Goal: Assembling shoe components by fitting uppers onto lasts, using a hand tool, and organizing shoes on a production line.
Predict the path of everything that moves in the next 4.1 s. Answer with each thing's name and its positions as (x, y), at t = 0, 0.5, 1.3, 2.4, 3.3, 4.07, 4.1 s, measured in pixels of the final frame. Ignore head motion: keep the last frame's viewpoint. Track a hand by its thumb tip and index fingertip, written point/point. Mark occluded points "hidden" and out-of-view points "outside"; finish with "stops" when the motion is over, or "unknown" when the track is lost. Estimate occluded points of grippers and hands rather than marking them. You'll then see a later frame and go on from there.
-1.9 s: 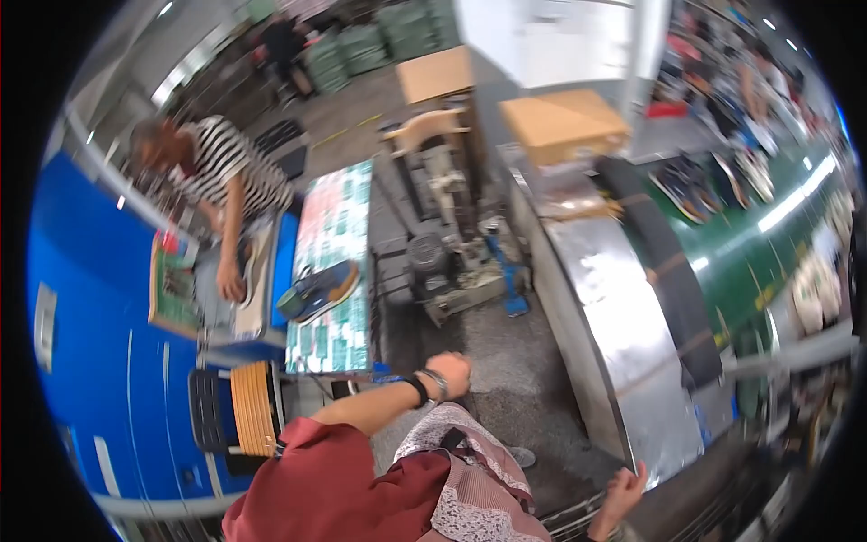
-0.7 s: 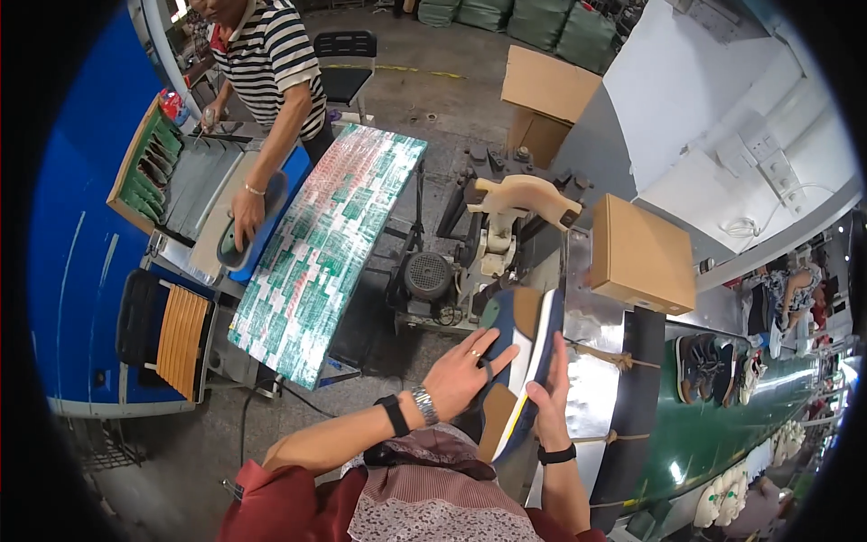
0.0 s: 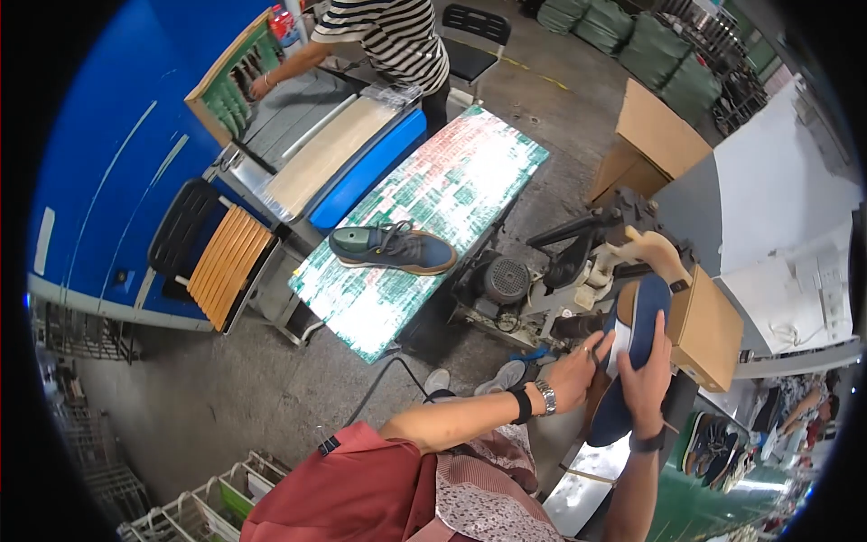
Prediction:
navy and brown sneaker: (630, 355) (621, 366) (541, 419) (630, 395) (619, 414) stops
navy and brown sneaker: (394, 249) (394, 249) (394, 249) (394, 249) (403, 251) (555, 425) (564, 427)
green shoe last: hidden hidden (609, 342) (621, 469) hidden (594, 482) (594, 482)
green shoe last: (354, 240) (354, 240) (354, 240) hidden (355, 239) (541, 355) (560, 359)
left hand: (589, 384)/(605, 334) (597, 359)/(613, 379) (518, 429)/(521, 401) (615, 409)/(616, 374) (401, 265)/(409, 231) (530, 408)/(569, 398) (539, 409)/(578, 401)
right hand: (627, 357)/(664, 314) (620, 376)/(664, 336) (630, 395)/(604, 371) (601, 488)/(627, 482) (586, 487)/(608, 489) (594, 421)/(562, 408) (602, 422)/(570, 407)

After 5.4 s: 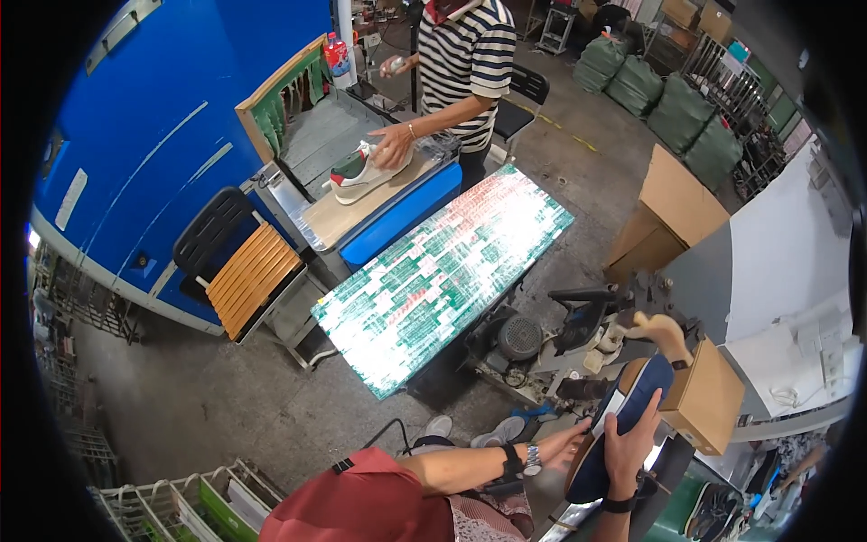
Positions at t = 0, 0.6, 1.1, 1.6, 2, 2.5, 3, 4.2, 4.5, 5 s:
navy and brown sneaker: (619, 475) (619, 475) (619, 475) (619, 475) (619, 475) (619, 475) (619, 475) outside (672, 532) (672, 532)
navy and brown sneaker: (620, 425) (620, 422) (595, 461) (477, 434) (572, 475) (625, 500) (612, 489) (677, 541) (688, 526) (688, 526)
green shoe last: (585, 535) (585, 535) (585, 535) (585, 535) (585, 535) (585, 535) (585, 535) outside outside outside
green shoe last: hidden hidden hidden (586, 389) (638, 498) outside outside outside outside outside
left hand: (590, 422)/(597, 442) (576, 400)/(587, 410) (546, 415)/(564, 427) (481, 409)/(482, 417) (556, 458)/(561, 435) (616, 485)/(642, 475) (613, 481)/(627, 467) (692, 539)/(684, 528) (672, 534)/(681, 522) outside
right hand: (614, 421)/(665, 390) (592, 416)/(648, 402) (599, 467)/(640, 455) (602, 407)/(595, 379) (613, 523)/(647, 529) outside (592, 518)/(599, 526) outside outside (542, 541)/outside

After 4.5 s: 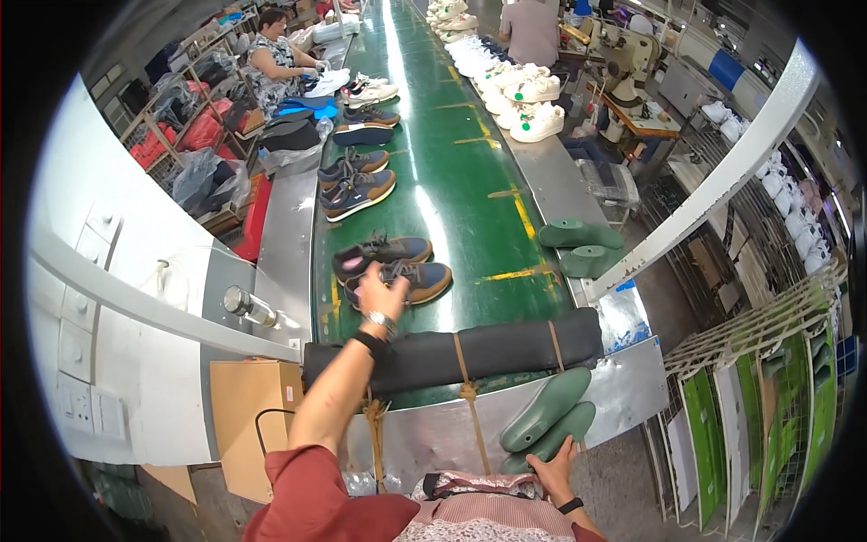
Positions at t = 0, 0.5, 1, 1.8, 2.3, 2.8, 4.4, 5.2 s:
green shoe last: (553, 436) (558, 433) (600, 442) (741, 405) (741, 369) stops
green shoe last: (547, 409) (541, 401) (568, 416) (740, 391) (741, 358) stops
green shoe last: (578, 236) (578, 236) (578, 236) (578, 236) (578, 236) (562, 236) (606, 365) (690, 419)
green shoe last: (592, 262) (592, 262) (592, 262) (592, 262) (592, 262) (592, 262) (639, 384) (686, 430)
left hand: (404, 280)/(383, 273) (536, 415)/(518, 403) (550, 437)/(543, 421) (718, 401)/(728, 378) (643, 400)/(644, 391) (507, 233)/(511, 207) (574, 411)/(556, 382) (688, 420)/(693, 401)
right hand: (527, 458)/(572, 436) (518, 460)/(558, 446) (563, 466)/(574, 446) (728, 402)/(722, 399) (701, 396)/(707, 393) (530, 325)/(556, 289) (637, 406)/(619, 422) (685, 430)/(680, 432)

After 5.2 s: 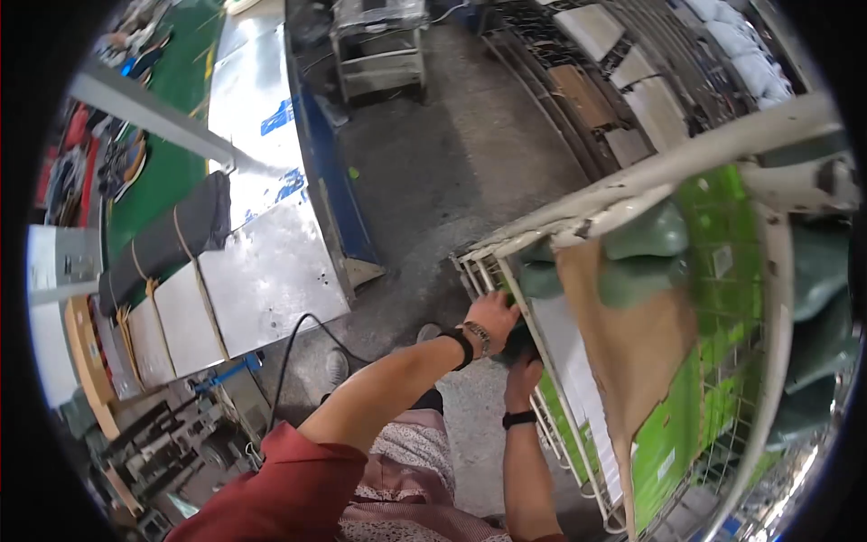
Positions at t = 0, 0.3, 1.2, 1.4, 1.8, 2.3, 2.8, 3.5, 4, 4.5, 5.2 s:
white sneaker with red heel: hidden hidden outside outside outside outside outside outside outside (258, 506) (131, 461)
green shoe last: hidden hidden hidden hidden hidden hidden hidden outside outside (227, 531) (136, 476)
left hand: (500, 340)/(517, 309) (480, 366)/(486, 350) (314, 492)/(314, 486) (316, 497)/(319, 494) (320, 494)/(325, 491) (286, 492)/(291, 489) (277, 500)/(281, 497) (259, 511)/(259, 511) (251, 520)/(240, 519) (251, 532)/(244, 530) (156, 459)/(137, 471)
right hand: (527, 350)/(526, 350) (532, 301)/(534, 311) (308, 396)/(304, 388) (292, 399)/(291, 394) (271, 384)/(273, 382) (243, 365)/(248, 363) (241, 385)/(244, 381) (247, 408)/(250, 400) (247, 408)/(249, 401) (210, 419)/(222, 406) (130, 456)/(109, 437)

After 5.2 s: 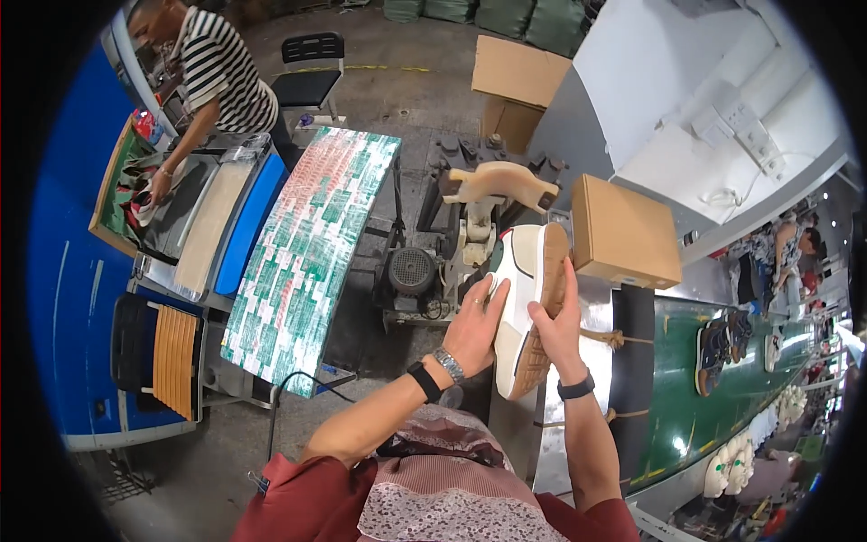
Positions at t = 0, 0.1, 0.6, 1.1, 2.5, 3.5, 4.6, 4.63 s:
white sneaker with red heel: (530, 309) (519, 307) (496, 312) (492, 321) (608, 365) (593, 374) (644, 381) (656, 382)
white sneaker with red heel: (142, 205) (142, 205) (142, 205) (142, 205) (142, 205) (340, 309) (660, 436) (669, 435)
green shoe last: (496, 256) hidden hidden hidden (595, 458) (597, 465) (571, 481) (570, 479)
left hand: (497, 335)/(505, 280) (498, 334)/(494, 280) (494, 352)/(483, 333) (506, 308)/(533, 315) (569, 373)/(587, 372) (309, 339)/(300, 329) (592, 383)/(586, 372) (605, 381)/(599, 370)
right hand: (535, 307)/(572, 263) (525, 302)/(564, 253) (517, 311)/(544, 252) (515, 318)/(552, 263) (587, 458)/(599, 460) (555, 417)/(565, 416) (566, 463)/(584, 463) (562, 463)/(581, 462)

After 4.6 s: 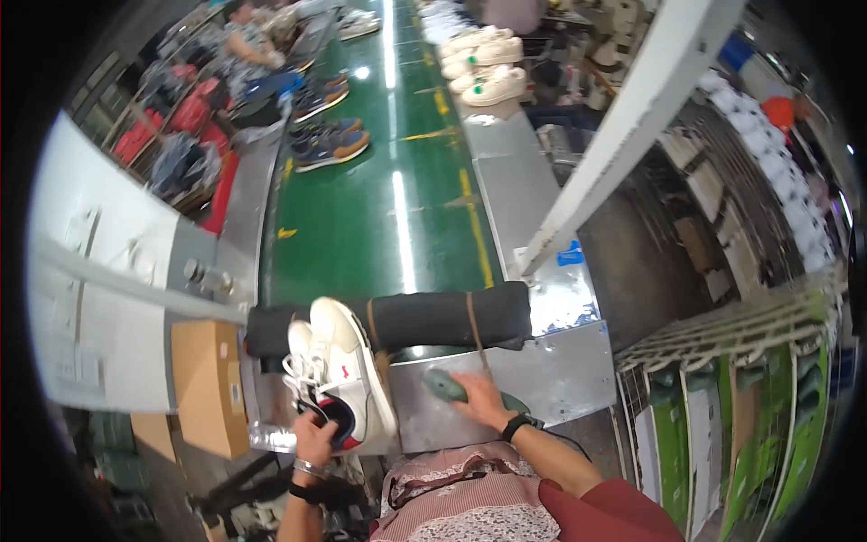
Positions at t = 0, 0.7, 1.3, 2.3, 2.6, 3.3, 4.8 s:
white sneaker with red heel: (303, 377) (333, 230) (324, 235) hidden hidden hidden hidden
white sneaker with red heel: (348, 374) (364, 255) (352, 256) hidden hidden hidden hidden
green shoe last: (470, 394) (477, 416) (491, 374) (523, 300) (585, 295) hidden hidden
white wire cart with green shelves: (718, 420) (718, 420) (718, 420) (718, 420) (718, 420) (792, 441) (795, 470)
left hand: (330, 421)/(321, 430) (352, 295)/(345, 273) (456, 397)/(455, 365) (501, 325)/(494, 298) (606, 330)/(610, 297) (761, 286)/(755, 262) (743, 484)/(759, 483)
right hand: (452, 403)/(450, 375) (446, 416)/(439, 396) (486, 422)/(498, 402) (650, 496)/(657, 494) (744, 518)/(736, 523) (758, 514)/(754, 518) outside

